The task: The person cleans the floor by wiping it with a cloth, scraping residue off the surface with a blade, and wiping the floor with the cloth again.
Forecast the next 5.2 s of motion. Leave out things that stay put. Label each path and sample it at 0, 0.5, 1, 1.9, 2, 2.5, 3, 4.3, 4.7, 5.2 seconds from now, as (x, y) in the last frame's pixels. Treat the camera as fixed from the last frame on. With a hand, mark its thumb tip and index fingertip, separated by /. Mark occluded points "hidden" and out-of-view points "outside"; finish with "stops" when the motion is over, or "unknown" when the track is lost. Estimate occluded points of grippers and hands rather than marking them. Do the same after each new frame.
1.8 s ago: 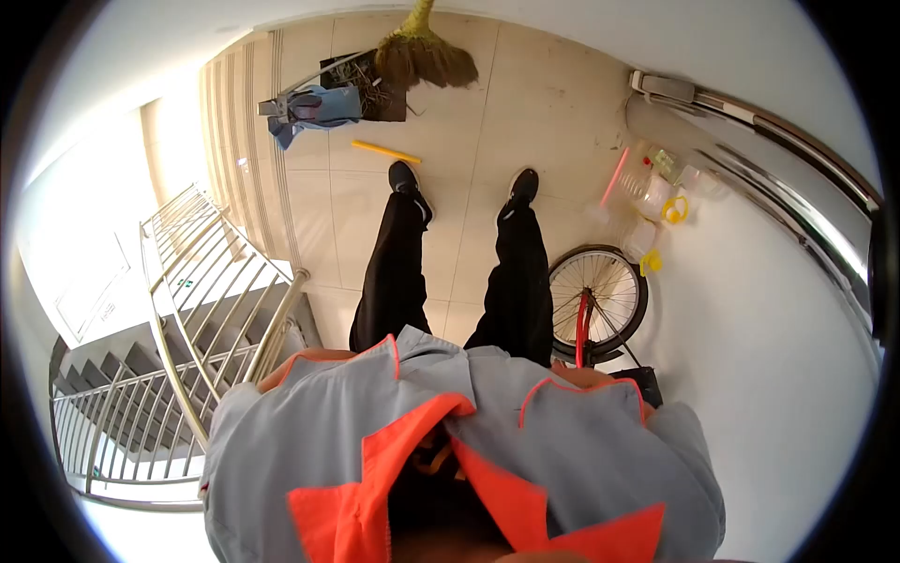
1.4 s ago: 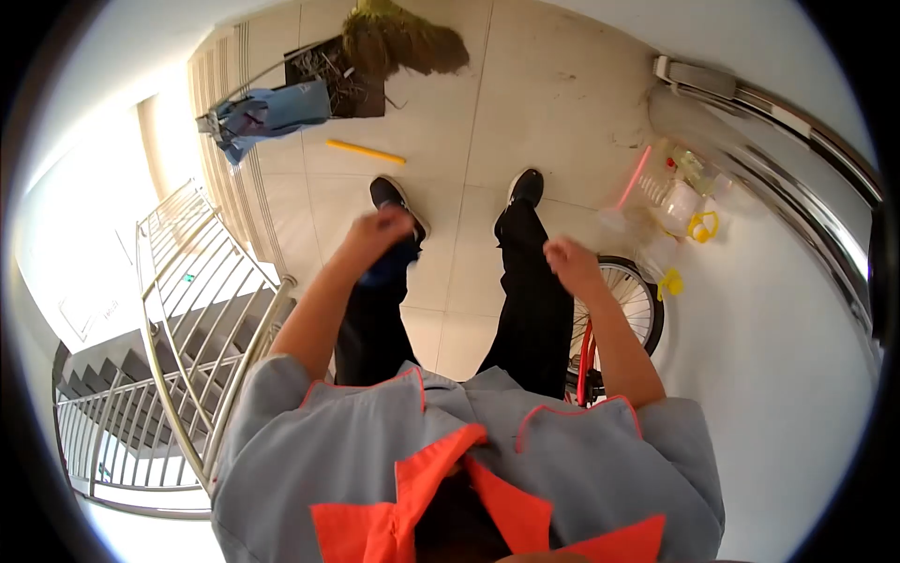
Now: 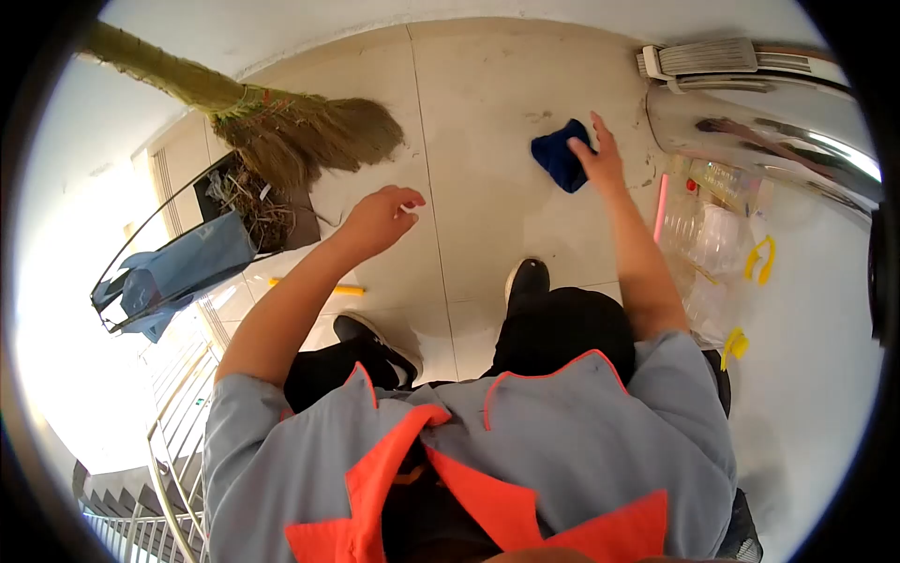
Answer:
dark blue cloth: (562, 155) (570, 110) (556, 146) (550, 123) (555, 105) (548, 147) (545, 148) (533, 155) (536, 145) (529, 149)
left hand: (409, 219)/(417, 203) (406, 232)/(411, 219) (422, 226)/(427, 215) (435, 223)/(440, 211) (433, 225)/(439, 213) (435, 222)/(440, 213) (437, 231)/(441, 220) (435, 236)/(440, 225) (436, 231)/(440, 220) (430, 218)/(434, 208)
right hand: (573, 140)/(587, 119) (559, 121)/(551, 96) (549, 161)/(537, 136) (541, 138)/(522, 114) (547, 123)/(530, 95) (539, 160)/(525, 136) (526, 172)/(514, 141) (544, 138)/(528, 116) (549, 125)/(533, 101) (542, 134)/(522, 111)

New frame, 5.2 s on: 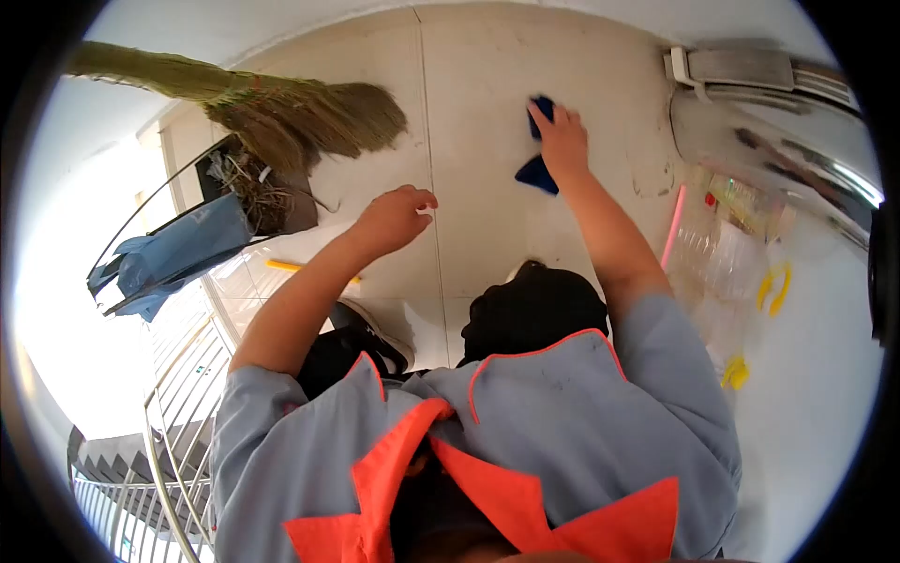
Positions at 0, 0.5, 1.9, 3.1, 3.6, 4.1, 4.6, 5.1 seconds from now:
dark blue cloth: (539, 145) (563, 182) (552, 182) (547, 179) (636, 206) (634, 213) (622, 223) (631, 217)
left hand: (423, 215)/(429, 203) (419, 210)/(424, 196) (435, 222)/(440, 213) (434, 225)/(439, 214) (423, 227)/(428, 213) (448, 218)/(454, 206) stops
right hand: (554, 131)/(533, 104) (581, 165)/(570, 137) (562, 166)/(554, 138) (560, 176)/(551, 150) (663, 198)/(673, 184) (667, 192)/(679, 176) (651, 213)/(662, 196) (659, 203)/(669, 186)

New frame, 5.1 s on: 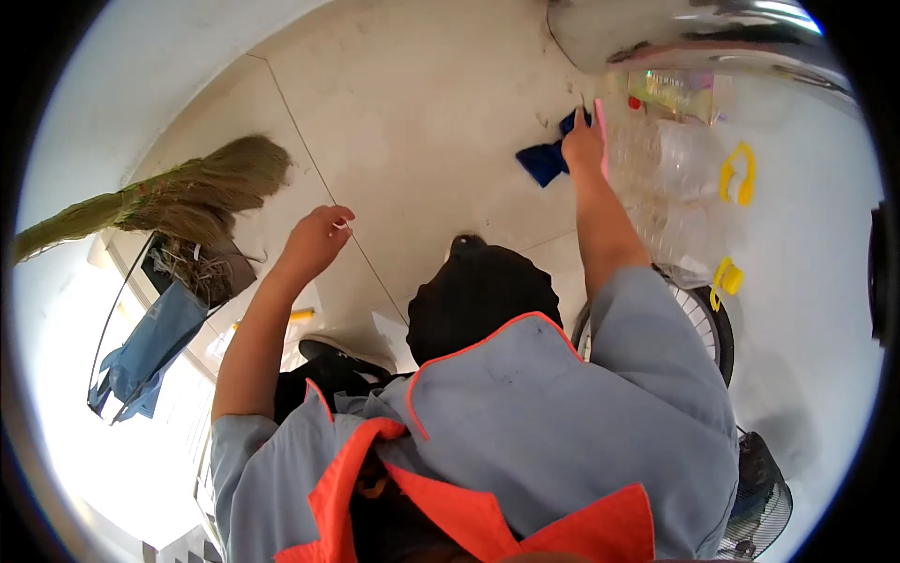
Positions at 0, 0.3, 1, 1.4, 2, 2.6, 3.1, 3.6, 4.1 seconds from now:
dark blue cloth: (553, 152) (554, 151) (546, 133) (552, 122) (514, 82) (520, 81) (530, 94) (529, 92) (522, 79)
left hand: (345, 233)/(347, 218) (346, 227)/(348, 212) (350, 226)/(353, 213) (348, 218)/(350, 205) (362, 219)/(362, 207) (369, 219)/(369, 207) (355, 218)/(356, 205) (351, 217)/(350, 205) (353, 229)/(354, 216)
right hand: (577, 126)/(581, 105) (576, 129)/(579, 108) (572, 104)/(577, 83) (568, 88)/(571, 72) (525, 46)/(534, 27) (537, 52)/(544, 34) (545, 63)/(547, 42) (544, 61)/(547, 42) (537, 51)/(542, 33)

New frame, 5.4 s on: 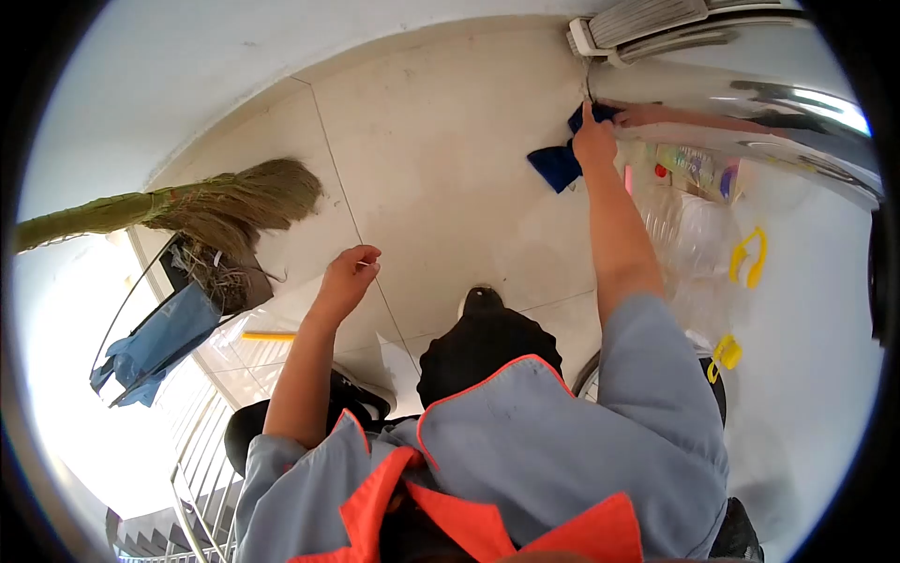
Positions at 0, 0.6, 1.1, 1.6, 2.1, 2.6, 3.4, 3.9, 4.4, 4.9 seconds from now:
dark blue cloth: (565, 152) (561, 152) (559, 148) (546, 225) (565, 224) (556, 248) (518, 239) (436, 232) stops
left hand: (375, 267)/(375, 255) (391, 263)/(393, 251) (382, 271)/(383, 259) (386, 279)/(388, 266) (386, 279)/(389, 268) (382, 273)/(383, 259) (374, 273)/(375, 260) (362, 274)/(363, 262) (351, 255)/(352, 242) (348, 256)/(350, 242)
right hand: (584, 128)/(587, 102) (578, 128)/(580, 102) (578, 113)/(582, 89) (570, 203)/(568, 169) (583, 206)/(573, 173) (578, 238)/(569, 204) (533, 221)/(527, 192) (465, 194)/(462, 162) (425, 435)/(391, 424) (407, 557)/(399, 524)

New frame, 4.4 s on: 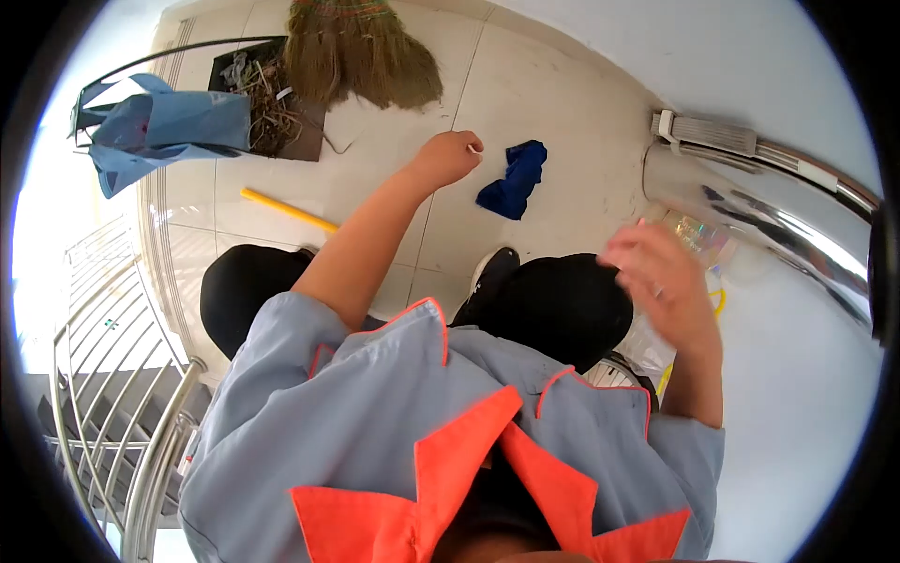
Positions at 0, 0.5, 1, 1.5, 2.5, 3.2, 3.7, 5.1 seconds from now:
small white-handled scraper blade: hidden hidden hidden hidden (675, 429) (624, 175) (612, 223) (602, 225)
white blade cap: hidden hidden hidden hidden (618, 425) (573, 193) (517, 162) (512, 173)
left hand: (477, 157)/(475, 149) (481, 155)/(481, 147) (477, 156)/(477, 148) (522, 223)/(530, 218) (525, 351)/(528, 356) (579, 196)/(571, 207) (523, 161)/(517, 172) (517, 173)/(511, 182)
right hand: (629, 275)/(619, 256) (544, 436)/(529, 399) (550, 472)/(514, 440) (575, 434)/(578, 429) (642, 430)/(644, 401) (635, 165)/(626, 150) (615, 228)/(613, 224) (597, 233)/(602, 225)

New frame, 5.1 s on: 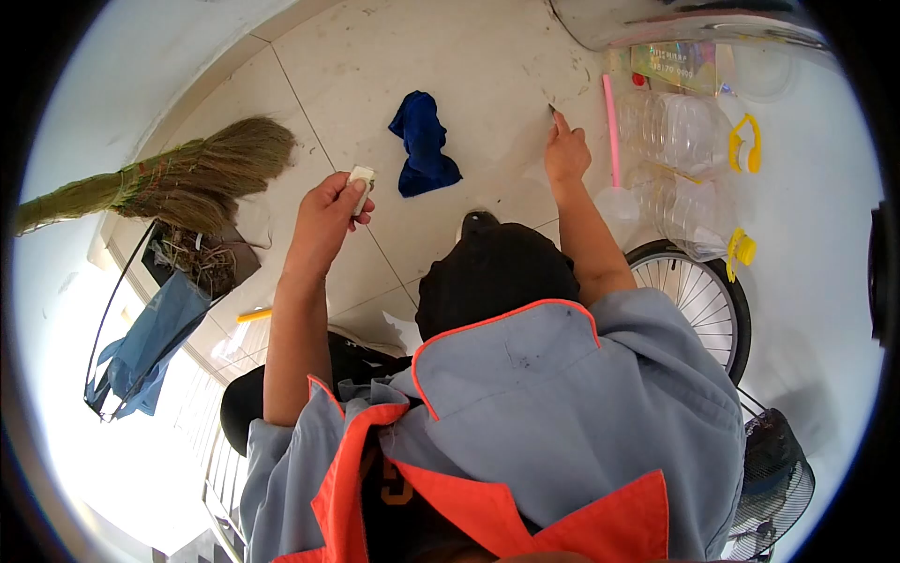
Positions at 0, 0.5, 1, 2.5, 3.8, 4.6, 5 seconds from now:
small white-handled scraper blade: (557, 117) (559, 107) (553, 115) (533, 90) (528, 80) (578, 91) (581, 89)
white blade cap: (360, 184) (359, 186) (356, 188) (367, 190) (376, 183) (382, 189) (386, 181)
left hand: (361, 182)/(370, 190) (359, 184)/(369, 194) (357, 188)/(367, 195) (368, 186)/(374, 196) (376, 181)/(381, 190) (383, 185)/(388, 195) (386, 177)/(390, 190)
right hand: (556, 130)/(557, 116) (559, 120)/(558, 106) (555, 123)/(552, 110) (541, 98)/(537, 86) (531, 88)/(531, 78) (574, 100)/(579, 86) (581, 101)/(580, 86)

